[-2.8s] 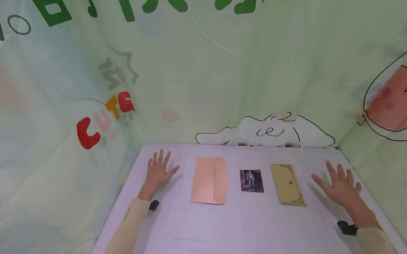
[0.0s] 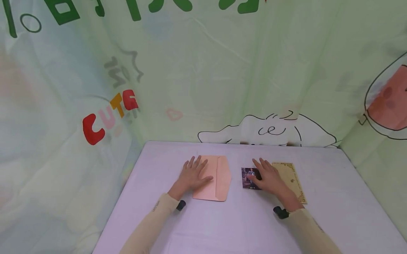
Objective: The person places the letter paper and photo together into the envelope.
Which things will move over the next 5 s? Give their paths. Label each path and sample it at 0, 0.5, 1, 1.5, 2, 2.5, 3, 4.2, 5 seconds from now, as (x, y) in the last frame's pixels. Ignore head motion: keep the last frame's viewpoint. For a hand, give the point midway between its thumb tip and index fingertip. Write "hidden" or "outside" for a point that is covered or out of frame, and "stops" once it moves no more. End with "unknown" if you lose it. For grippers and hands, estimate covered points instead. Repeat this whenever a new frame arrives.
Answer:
left hand: (218, 168) (224, 171) (228, 174) (228, 175) (225, 180) stops
right hand: (260, 168) (238, 174) (232, 180) (233, 180) (233, 180) (233, 180) (238, 179) (268, 172) (268, 172)

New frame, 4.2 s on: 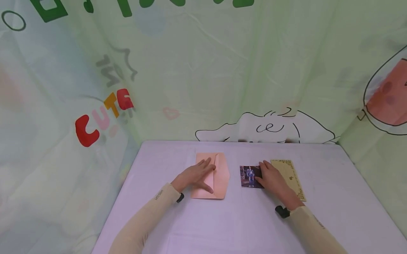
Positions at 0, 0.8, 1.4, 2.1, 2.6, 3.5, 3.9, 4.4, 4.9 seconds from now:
small photo of a person: (252, 176) (252, 175) (250, 175) (241, 174) (237, 174) (224, 176) (220, 177) (216, 177) (215, 179)
right hand: (267, 169) (267, 170) (268, 167) (258, 167) (255, 166) (241, 167) (237, 168) (229, 167) (226, 168)

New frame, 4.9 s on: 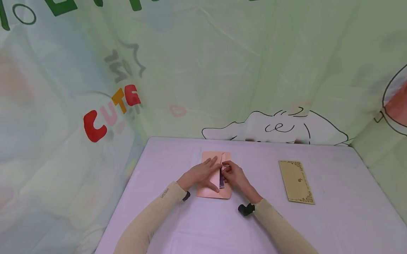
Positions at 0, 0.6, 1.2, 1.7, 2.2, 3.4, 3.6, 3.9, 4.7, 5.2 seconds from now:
tan folded letter paper: (296, 182) (296, 182) (296, 182) (296, 182) (296, 182) (295, 182) (296, 182) (296, 184) (289, 182) (283, 181)
right hand: (232, 168) (230, 171) (246, 173) (260, 174) (277, 173) (304, 176) (305, 176) (308, 176) (310, 174) (303, 171)

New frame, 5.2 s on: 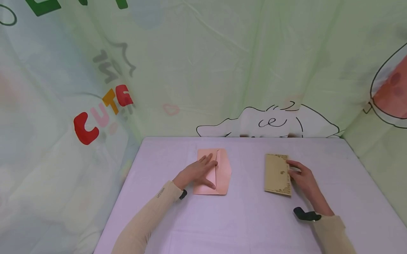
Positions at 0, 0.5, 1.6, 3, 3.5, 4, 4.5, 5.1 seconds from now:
tan folded letter paper: (277, 174) (273, 173) (256, 171) (234, 171) (227, 171) (226, 173) (222, 172) (219, 173)
right hand: (296, 164) (291, 163) (273, 161) (252, 161) (245, 161) (243, 163) (237, 161) (231, 165)

